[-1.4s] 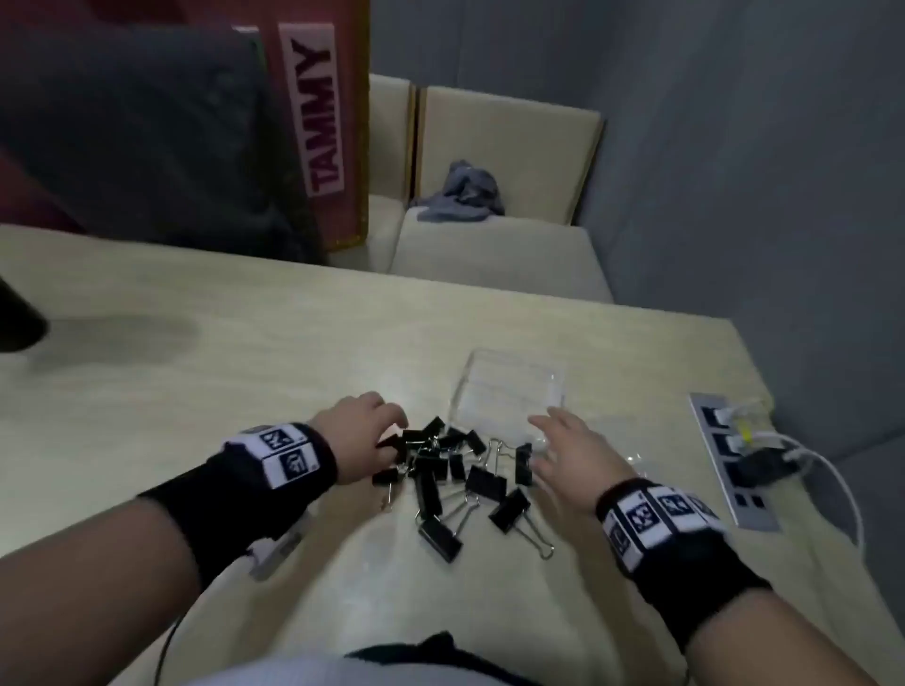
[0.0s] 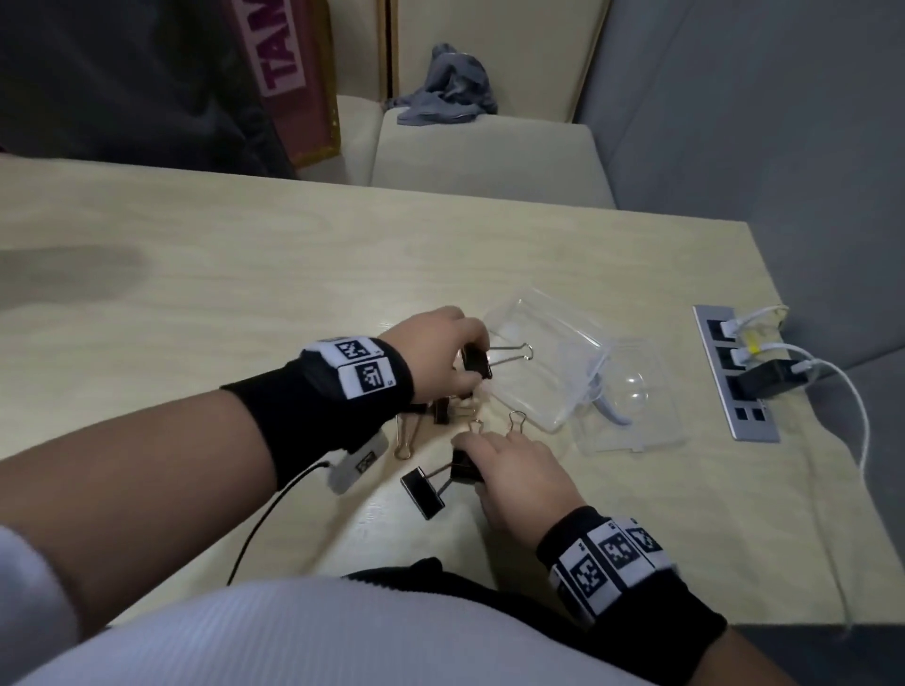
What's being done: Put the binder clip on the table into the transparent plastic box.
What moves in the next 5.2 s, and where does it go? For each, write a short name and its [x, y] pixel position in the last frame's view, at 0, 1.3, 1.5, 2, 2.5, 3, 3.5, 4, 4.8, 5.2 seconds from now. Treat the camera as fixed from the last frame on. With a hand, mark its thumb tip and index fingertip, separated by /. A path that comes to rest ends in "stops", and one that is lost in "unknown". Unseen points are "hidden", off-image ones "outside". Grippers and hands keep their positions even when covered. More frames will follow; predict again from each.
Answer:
large black binder clip: [478, 362] [432, 366] stops
large black binder clip: [465, 465] [509, 400] [509, 400] [509, 400] [509, 400] [509, 400] [509, 400] [509, 399] [499, 399] [499, 394]
large black binder clip: [421, 492] [420, 505] [418, 513] [460, 412] hidden hidden hidden [442, 360] stops
large black binder clip: hidden [481, 472] [474, 460] [517, 444] [541, 406] [513, 364] [524, 360] [500, 353] [476, 371] [483, 364]
left hand: [476, 376]/[484, 351] [418, 513]/[443, 475] [412, 500]/[434, 477] [452, 413]/[475, 389] [469, 364]/[506, 350] [489, 397]/[487, 386] [485, 355]/[497, 352] [462, 342]/[467, 344] [468, 363]/[482, 343] [461, 407]/[484, 383]
right hand: [484, 485]/[454, 437] [487, 508]/[472, 474] [480, 498]/[479, 479] [506, 455]/[509, 419] [528, 406]/[533, 397] [536, 359]/[533, 367] [522, 362]/[517, 368] [520, 391]/[523, 385] [494, 372]/[498, 362] [493, 417]/[492, 402]

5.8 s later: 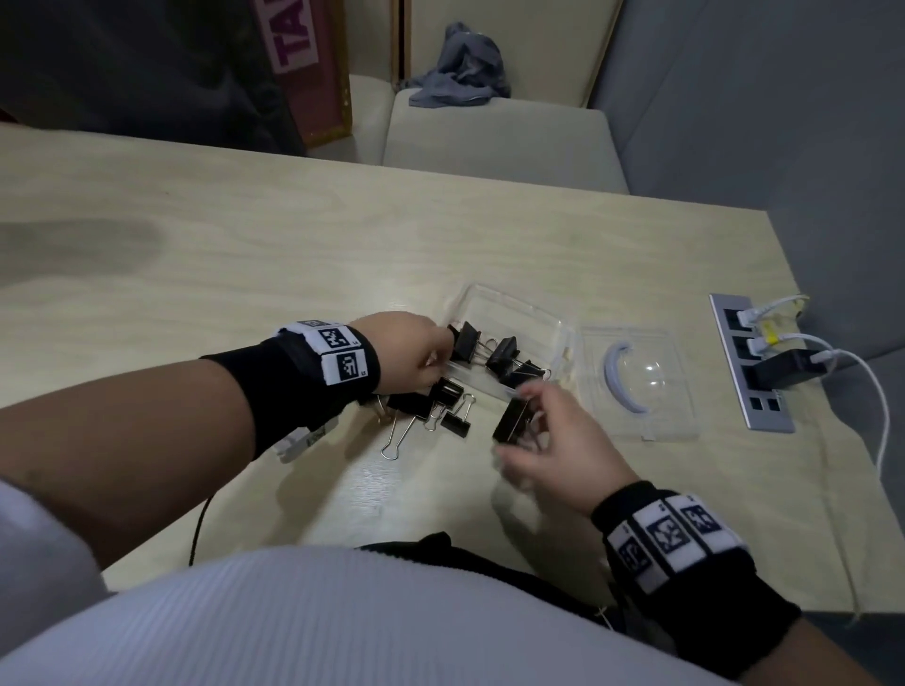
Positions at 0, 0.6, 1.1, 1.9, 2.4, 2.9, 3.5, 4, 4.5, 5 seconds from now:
large black binder clip: [512, 420] [558, 340] [523, 374] [518, 351] [530, 360] [518, 369] [527, 366] [536, 363] stops
large black binder clip: [410, 403] [414, 405] [418, 406] [440, 358] [472, 345] [480, 342] stops
small black binder clip: hidden hidden hidden [434, 409] [434, 409] [434, 409] [434, 409] [432, 409] [450, 431] [467, 438]
small black binder clip: hidden hidden hidden [450, 385] [450, 385] [450, 385] [450, 385] [450, 385] [481, 400] [477, 404]
small black binder clip: hidden hidden hidden hidden hidden hidden [416, 349] [404, 343] [417, 335] [473, 272]
left hand: [437, 370]/[443, 360] [414, 417]/[429, 389] [417, 400]/[426, 386] [439, 395]/[456, 350] [474, 373]/[488, 327] [472, 349]/[487, 326] [393, 339]/[402, 320] [389, 379]/[384, 363] [411, 332]/[394, 340] [466, 278]/[460, 285]
right hand: [496, 447]/[511, 395] [548, 329]/[558, 356] [532, 340]/[551, 339] [502, 398]/[499, 385] [522, 383]/[535, 355] [508, 390]/[522, 344] [502, 388]/[506, 354] [451, 435]/[426, 404] [467, 444]/[454, 428] [482, 459]/[469, 436]

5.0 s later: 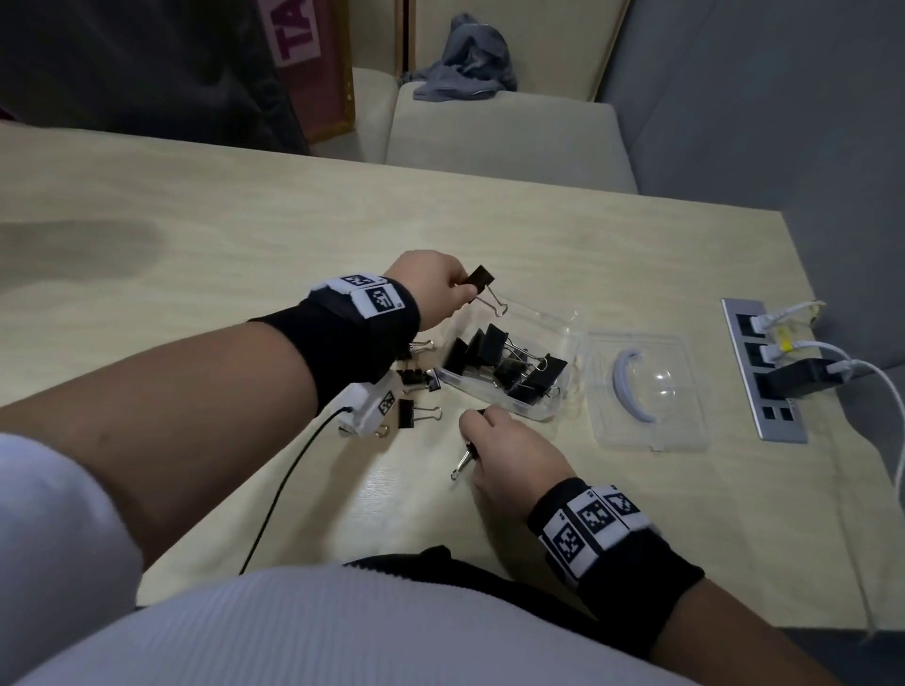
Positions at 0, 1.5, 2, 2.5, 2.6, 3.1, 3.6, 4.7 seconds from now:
small black binder clip: [461, 439] [461, 439] [492, 473] [502, 462] [507, 460] hidden hidden hidden
small black binder clip: [472, 448] [470, 423] [470, 423] [470, 423] [470, 423] [470, 423] [470, 423] hidden
small black binder clip: [482, 413] [541, 336] stops
small black binder clip: [479, 279] [505, 301] [523, 321] stops
small black binder clip: [352, 422] [352, 422] [352, 422] [369, 416] [393, 392] [483, 301] stops
left hand: [472, 284]/[465, 291] [503, 309]/[498, 273] [378, 423]/[374, 378] [404, 415]/[397, 380] [428, 406]/[422, 379] [485, 312]/[496, 284] [469, 369]/[498, 341] [393, 409]/[385, 380]
right hand: [488, 471]/[474, 447] [544, 330]/[565, 303] [482, 487]/[497, 451] [507, 476]/[501, 457] [510, 474]/[506, 457] [526, 390]/[518, 384] [547, 378]/[534, 354] [484, 445]/[469, 431]

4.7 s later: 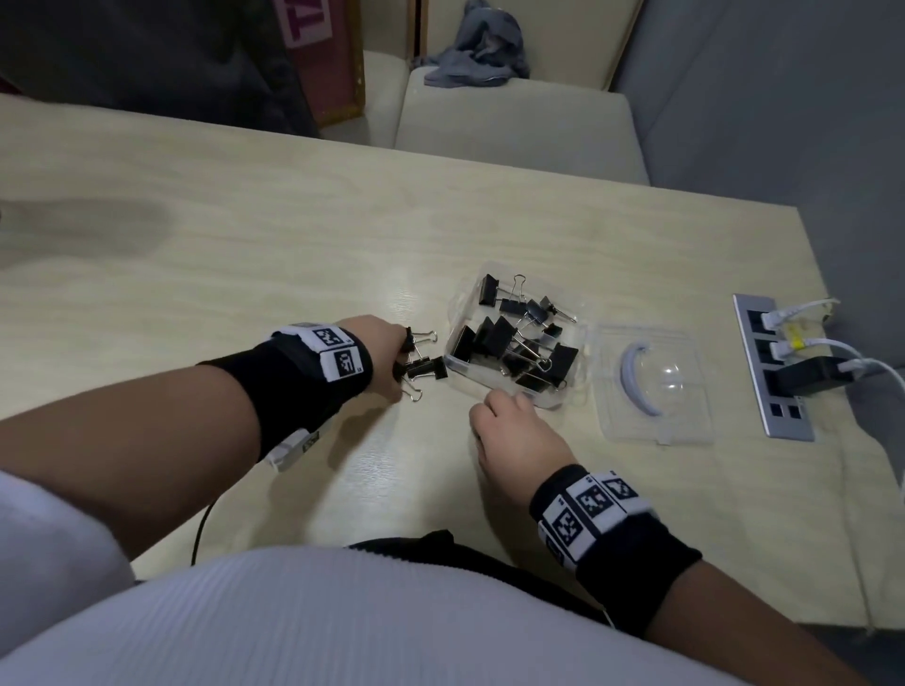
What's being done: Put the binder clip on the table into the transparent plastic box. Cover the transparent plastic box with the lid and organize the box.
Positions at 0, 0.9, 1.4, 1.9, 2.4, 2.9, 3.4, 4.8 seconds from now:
small black binder clip: [406, 341] [502, 266] [505, 304] [505, 304] [505, 304] hidden hidden hidden
small black binder clip: [419, 368] [419, 368] [419, 368] [442, 372] [427, 350] [505, 302] hidden hidden
small black binder clip: [438, 368] [443, 367] [438, 406] [461, 430] [449, 422] [492, 467] [482, 464] hidden
left hand: [400, 395]/[392, 366] [495, 267]/[479, 268] [411, 356]/[417, 338] [443, 400]/[435, 360] [428, 364]/[401, 352] [512, 272]/[494, 261] [467, 352]/[472, 318] [491, 422]/[512, 358]
right hand: [490, 434]/[475, 419] [446, 425]/[434, 377] [463, 419]/[447, 402] [483, 432]/[468, 417] [464, 442]/[455, 435] [531, 321]/[540, 296] [486, 465]/[489, 459] [587, 424]/[628, 412]

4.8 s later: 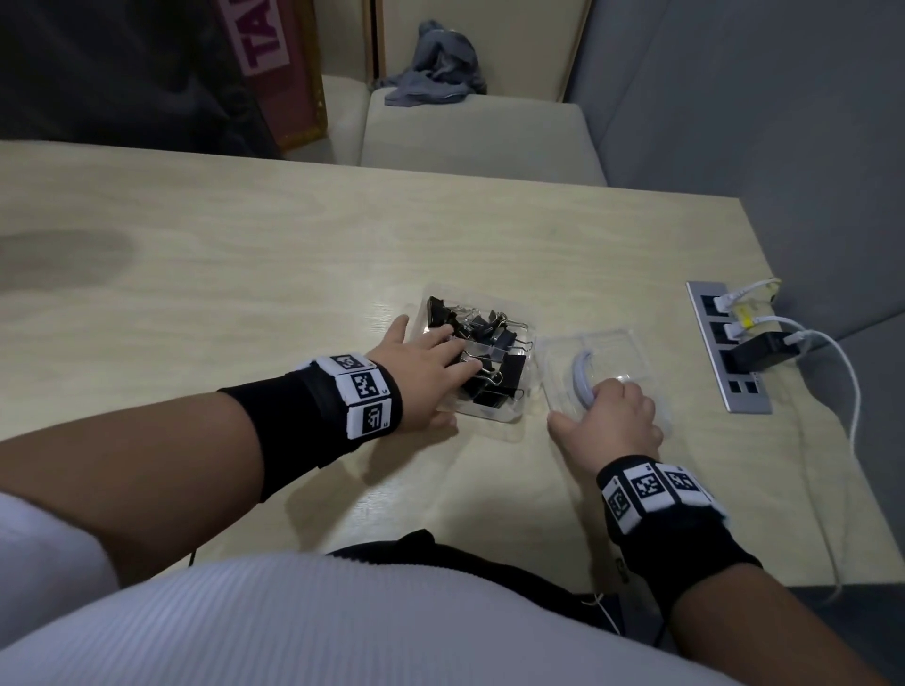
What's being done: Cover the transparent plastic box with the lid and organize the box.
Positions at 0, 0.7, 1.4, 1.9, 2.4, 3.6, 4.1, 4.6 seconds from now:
transparent plastic box: [477, 354] [477, 354] [477, 354] [477, 354] [469, 348] [478, 322] stops
transparent lid with handle: [600, 379] [602, 380] [537, 329] [469, 342] [473, 340] [490, 318] stops
left hand: [462, 418]/[478, 356] [508, 385]/[516, 320] [469, 314]/[463, 281] [426, 325]/[407, 294] [417, 311]/[405, 300] [436, 289]/[439, 274] [433, 297]/[428, 286] [421, 307]/[423, 301]
right hand: [557, 414]/[595, 400] [554, 416]/[594, 397] [499, 378]/[529, 343] [504, 370]/[517, 345] [540, 361]/[549, 350] [517, 353]/[559, 334] [523, 347]/[553, 322] [537, 349]/[554, 327]

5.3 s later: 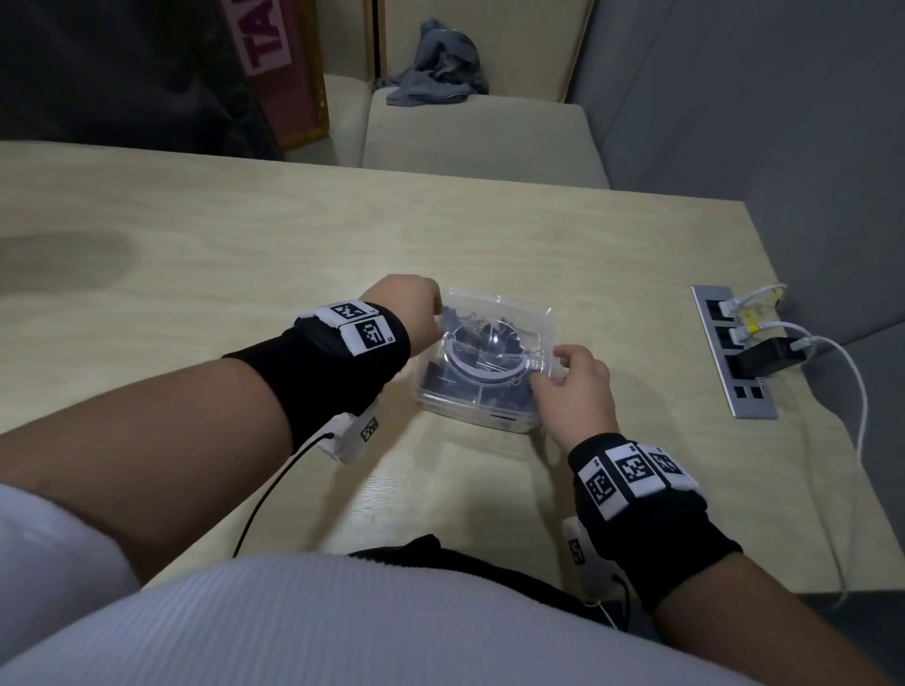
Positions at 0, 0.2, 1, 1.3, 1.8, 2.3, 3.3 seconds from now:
left hand: [441, 312]/[438, 305] [443, 316]/[440, 306] [434, 308]/[429, 302] [421, 311]/[418, 308] [421, 317]/[416, 309] [431, 319]/[420, 305] [436, 332]/[413, 351]
right hand: [541, 374]/[553, 349] [531, 369]/[543, 348] [547, 358]/[554, 342] stops

